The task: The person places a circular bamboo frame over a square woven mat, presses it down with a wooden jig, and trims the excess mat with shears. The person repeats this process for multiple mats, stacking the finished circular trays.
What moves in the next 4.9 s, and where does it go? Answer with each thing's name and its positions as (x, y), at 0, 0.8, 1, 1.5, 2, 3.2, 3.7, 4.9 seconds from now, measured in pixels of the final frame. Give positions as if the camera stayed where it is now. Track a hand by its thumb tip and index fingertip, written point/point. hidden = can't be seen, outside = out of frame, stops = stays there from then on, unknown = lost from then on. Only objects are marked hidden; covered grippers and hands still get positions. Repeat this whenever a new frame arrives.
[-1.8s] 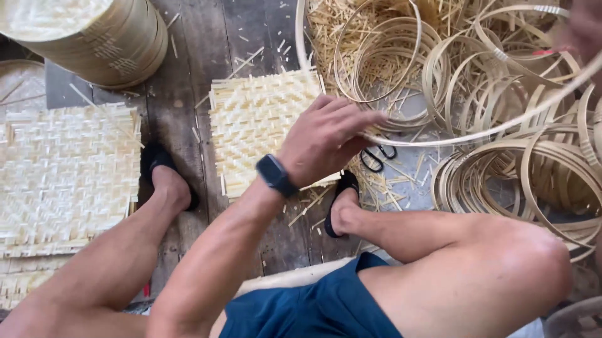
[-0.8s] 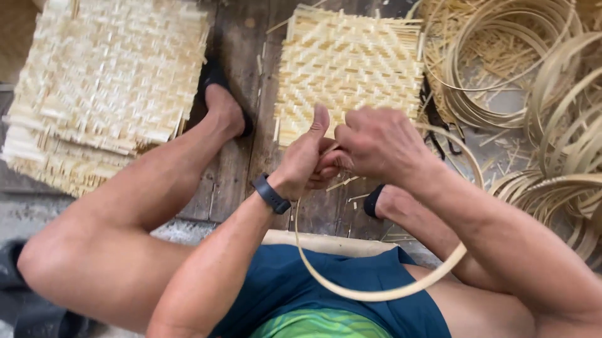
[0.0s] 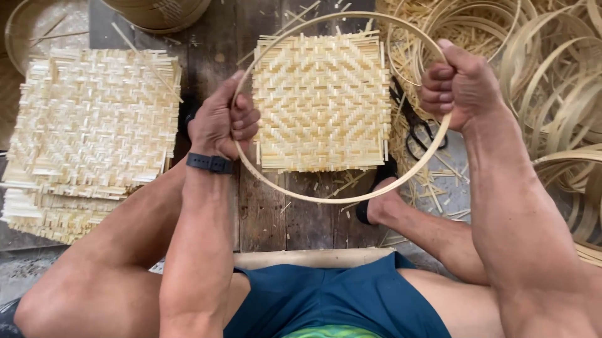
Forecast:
thin bamboo hoop: (343, 107) (336, 72) (322, 70) (319, 107) (317, 109) (325, 110) (325, 107) (308, 105)
woven bamboo mat: (322, 101) (322, 101) (322, 101) (322, 101) (322, 101) (325, 96) (325, 92) (308, 105)
left hand: (238, 75)/(239, 102) (236, 85)/(253, 99) (228, 87)/(243, 75) (258, 113)/(252, 109) (259, 113)/(251, 112) unknown
right hand: (444, 44)/(462, 76) (435, 50)/(412, 80) (410, 69)/(393, 74) (376, 100)/(376, 92) (373, 97)/(376, 94) (300, 162)/(307, 123) (323, 48)/(326, 43) (437, 29)/(447, 40)

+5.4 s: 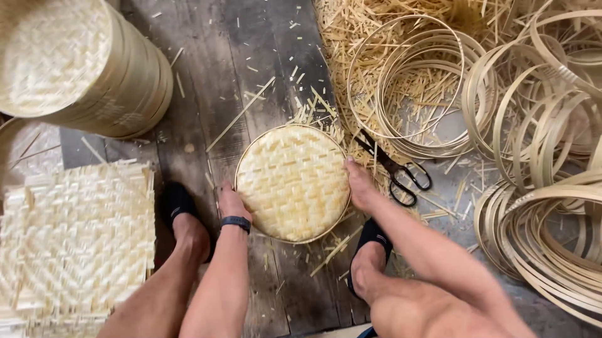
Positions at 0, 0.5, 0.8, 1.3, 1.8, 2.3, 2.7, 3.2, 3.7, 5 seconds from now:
thin bamboo hoop: (293, 183) (309, 157) (306, 169) (304, 164) (300, 159) (300, 159) (300, 159) (309, 172) stops
woven bamboo mat: (293, 183) (309, 157) (306, 168) (304, 164) (300, 159) (300, 159) (300, 159) (309, 172) stops
round wooden jig: hidden (313, 150) (306, 161) (304, 158) (300, 161) (300, 161) (300, 161) (307, 174) (308, 173) (312, 172)
large black shears: (390, 167) (390, 167) (390, 167) (390, 167) (382, 153) (402, 180) (381, 158) (360, 152) (367, 153) (358, 147)
left hand: (226, 177)/(240, 183) (212, 151)/(246, 150) (268, 167)/(251, 167) (290, 190)/(268, 163) (192, 164)/(165, 154) (220, 147)/(177, 134) (314, 143)/(257, 132) (336, 180)/(299, 148) (335, 197)/(319, 151) (344, 200)/(315, 163)
right hand: (347, 160)/(343, 165) (377, 135)/(353, 140) (350, 147)/(360, 133) (315, 171)/(313, 138) (403, 176)/(415, 161) (408, 204)/(417, 197) (388, 175)/(405, 160) (375, 168)/(389, 152) (379, 162)/(395, 157) (372, 164)/(390, 150)

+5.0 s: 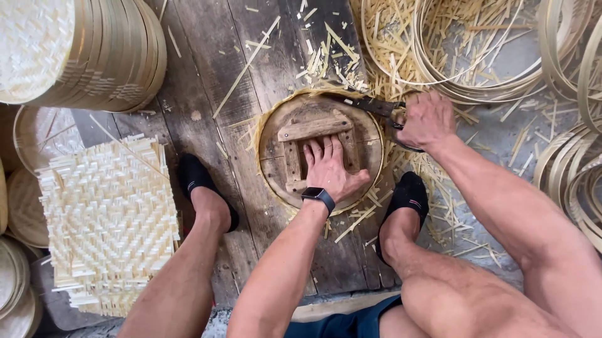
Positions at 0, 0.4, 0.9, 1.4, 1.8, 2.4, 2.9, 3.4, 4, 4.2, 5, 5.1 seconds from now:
large black shears: (383, 108) (379, 107) (398, 129) (384, 109) (391, 113) (378, 107) (375, 108) (371, 110) (377, 114) (393, 117) (392, 117) (397, 117)
left hand: (364, 178)/(329, 135) (358, 191)/(339, 141) (351, 202)/(346, 149) (350, 203)/(345, 151) (364, 166)/(320, 130) (359, 173)/(325, 125) (351, 193)/(339, 134) (361, 151)/(309, 137) (357, 175)/(318, 135) (353, 190)/(328, 139) (323, 210)/(333, 157) (318, 211)/(335, 161)
right hand: (401, 129)/(424, 109) (406, 124)/(425, 106) (405, 149)/(431, 131) (404, 124)/(431, 112) (416, 129)/(436, 120) (402, 125)/(424, 107) (403, 122)/(422, 102) (391, 127)/(417, 103) (407, 126)/(420, 111) (418, 121)/(432, 119) (411, 125)/(429, 118) (420, 124)/(435, 125)

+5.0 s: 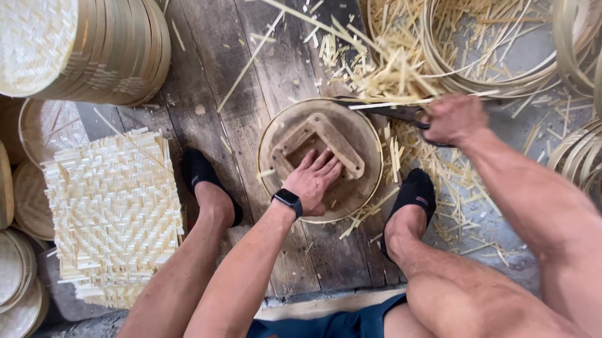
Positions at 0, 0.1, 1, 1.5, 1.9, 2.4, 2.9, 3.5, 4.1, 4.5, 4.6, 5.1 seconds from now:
thin bamboo hoop: (321, 160) (320, 158) (330, 159) (332, 156) (335, 154) (337, 162) (338, 163) (335, 158) (335, 149) (331, 160) (326, 170) (284, 149)
round wooden jig: (321, 160) (321, 158) (330, 159) (331, 156) (336, 154) (335, 159) (335, 159) (335, 159) (335, 159) (328, 157) (316, 172) (345, 166)
large black shears: (400, 113) (405, 112) (413, 127) (410, 104) (434, 108) (442, 127) stops
left hand: (328, 207)/(339, 153) (323, 208)/(341, 158) (364, 166)/(336, 146) (376, 181)/(335, 145) (332, 100)/(325, 103) (365, 107)/(356, 105) (301, 118)/(295, 113) (277, 166)/(278, 169) (335, 199)/(327, 198) (329, 200)/(326, 198) (323, 198)/(322, 195) (261, 176)/(251, 148)
right hand: (419, 120)/(438, 113) (428, 120)/(445, 120) (423, 145)/(447, 140) (431, 117)/(447, 117) (429, 143)/(460, 129) (388, 150)/(394, 153) (390, 169)/(400, 168) (391, 163)/(399, 158) (397, 166)/(399, 162) (380, 164)/(398, 143) (343, 168)/(360, 129) (391, 141)/(355, 129)

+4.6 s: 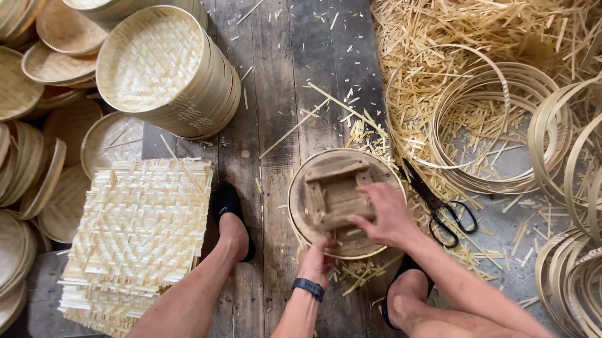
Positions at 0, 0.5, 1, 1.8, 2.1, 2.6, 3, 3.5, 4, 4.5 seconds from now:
thin bamboo hoop: (346, 204) (320, 177) (313, 193) (262, 7) (262, 7) hidden hidden hidden hidden hidden
woven bamboo mat: hidden (320, 177) (313, 193) (262, 7) (262, 7) hidden hidden hidden hidden hidden
round wooden jig: (342, 198) (369, 192) (409, 231) (364, 191) (327, 183) stops
woven bamboo mat: (141, 223) (141, 223) (141, 223) (150, 213) (150, 199) (159, 178) (303, 165) (329, 184) (327, 184) (358, 180)
woven bamboo mat: hidden hidden hidden hidden hidden (193, 222) (140, 176) (184, 182) (187, 187) (187, 187)
left hand: (330, 240)/(328, 239) (297, 193)/(288, 176) (300, 229)/(309, 229) (213, 244)/(184, 214) (199, 241)/(176, 216) (146, 209)/(130, 194) (256, 259)/(265, 234) (193, 217)/(192, 190) (251, 199)/(242, 195) (337, 222)/(334, 221)
right hand: (358, 207)/(375, 181) (404, 181)/(375, 176) (460, 215)/(428, 207) (435, 202)/(405, 201) (391, 221)/(392, 217) (389, 217)/(384, 220) (415, 191)/(387, 192) (385, 196)/(386, 193) (355, 199)/(364, 172) (336, 213)/(330, 183)

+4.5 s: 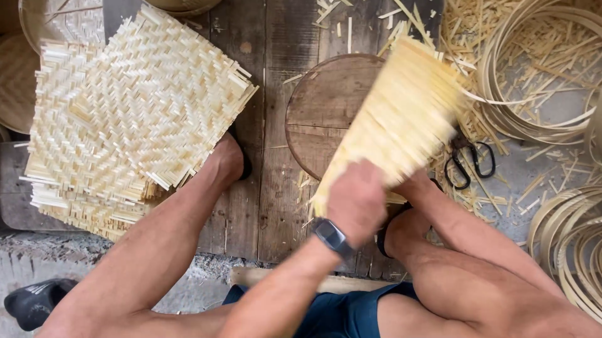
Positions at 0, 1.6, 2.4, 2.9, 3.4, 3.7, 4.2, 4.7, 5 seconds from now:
woven bamboo mat: (393, 127) (356, 137) stops
thin bamboo hoop: hidden outside (457, 113) (425, 206) (378, 85) (363, 108) (355, 124) (355, 130) (357, 126)
left hand: (361, 176)/(358, 175) (494, 48)/(506, 48) (272, 77)/(293, 106) (317, 106)/(314, 136) (240, 105)/(262, 74) (278, 109)/(277, 100) (287, 127)/(279, 120) (291, 133)/(286, 131) (293, 133)/(288, 128)

